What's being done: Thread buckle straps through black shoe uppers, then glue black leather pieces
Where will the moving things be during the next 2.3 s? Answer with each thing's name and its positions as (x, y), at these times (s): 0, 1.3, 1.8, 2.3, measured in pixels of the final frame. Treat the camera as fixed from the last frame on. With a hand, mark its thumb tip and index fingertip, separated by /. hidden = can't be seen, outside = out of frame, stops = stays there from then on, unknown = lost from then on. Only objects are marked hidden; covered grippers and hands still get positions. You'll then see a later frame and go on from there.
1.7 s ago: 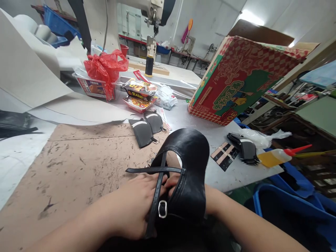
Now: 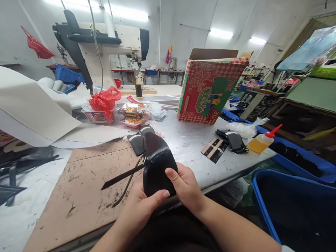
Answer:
black shoe upper with buckle and straps: (156, 167) (160, 178) (201, 163) (197, 161)
right hand: (166, 169)/(163, 177) (171, 179)/(182, 188) (207, 162)/(216, 177) (205, 181)/(199, 169)

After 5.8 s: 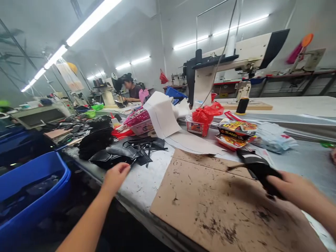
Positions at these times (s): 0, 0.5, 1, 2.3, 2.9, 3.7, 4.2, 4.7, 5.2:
black shoe upper with straps: (120, 153) (121, 155) (221, 204) (260, 215) stops
black leather heel piece with buckles: (260, 170) (335, 217) hidden outside hidden outside outside outside outside
left hand: (129, 168)/(131, 168) (123, 143)/(124, 141) outside/(260, 245) outside outside outside outside outside outside/(332, 246)

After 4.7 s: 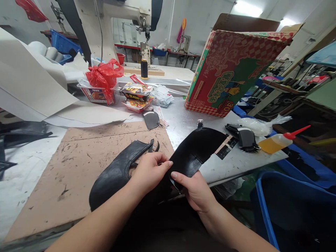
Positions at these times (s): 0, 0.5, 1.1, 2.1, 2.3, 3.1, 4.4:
black leather heel piece with buckles: (193, 154) (185, 149) (176, 156) (169, 161) (172, 162) (172, 162) (183, 167)
left hand: (173, 162)/(168, 170) (170, 160)/(167, 161) (170, 156)/(166, 157) (168, 172)/(166, 155) (170, 179)/(169, 156) (171, 181)/(168, 157) (175, 172)/(172, 173)
right hand: (172, 171)/(173, 160) (173, 172)/(172, 162) (170, 172)/(172, 165) (180, 178)/(184, 177) (180, 183)/(174, 182) (179, 186)/(173, 185) (180, 183)/(179, 183)

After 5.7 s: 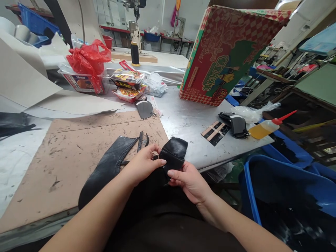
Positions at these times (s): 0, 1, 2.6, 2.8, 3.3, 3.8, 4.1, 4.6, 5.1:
black shoe upper with straps: (105, 169) (105, 169) (157, 188) (157, 175) (155, 166) (151, 168) (150, 168) (147, 166) (147, 166)
black leather heel piece with buckles: (173, 155) (168, 161) (160, 236) (161, 227) (165, 211) (159, 216) (153, 219) (152, 216) (155, 216)
left hand: (167, 161)/(162, 156) (169, 168)/(159, 165) unknown
right hand: (167, 172)/(168, 164) (159, 185)/(157, 180) (171, 217)/(164, 225) (161, 200)/(159, 206) (172, 187)/(158, 200) (160, 182)/(158, 199) (153, 198)/(159, 198) (155, 201)/(164, 197) (158, 201)/(167, 197)

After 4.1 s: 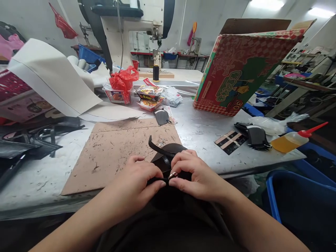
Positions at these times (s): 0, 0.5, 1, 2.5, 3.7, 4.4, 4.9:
black shoe upper with straps: (168, 155) (166, 154) (166, 153) (168, 152) (141, 153) stops
black leather heel piece with buckles: (168, 195) (168, 193) (169, 193) (171, 192) (166, 181) (161, 184) (159, 187)
left hand: (163, 180)/(163, 185) (163, 180)/(162, 184) (167, 181)/(169, 179) (169, 179)/(171, 185) (158, 175)/(158, 180) (155, 178)/(155, 179) (152, 182)/(152, 186)
right hand: (169, 178)/(173, 181) (171, 180)/(177, 181) (173, 180)/(180, 181) (173, 178)/(178, 180) (174, 171)/(180, 177) (168, 178)/(175, 182) (165, 178)/(172, 183)

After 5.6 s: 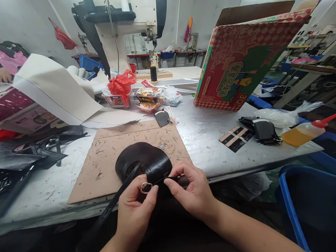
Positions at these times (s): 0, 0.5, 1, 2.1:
left hand: (156, 184)/(155, 190) (161, 180)/(160, 170) (162, 182)/(162, 173) (163, 182)/(163, 178)
right hand: (168, 179)/(172, 182) (170, 180)/(169, 174) (167, 179)/(168, 164) (166, 175)/(172, 179)

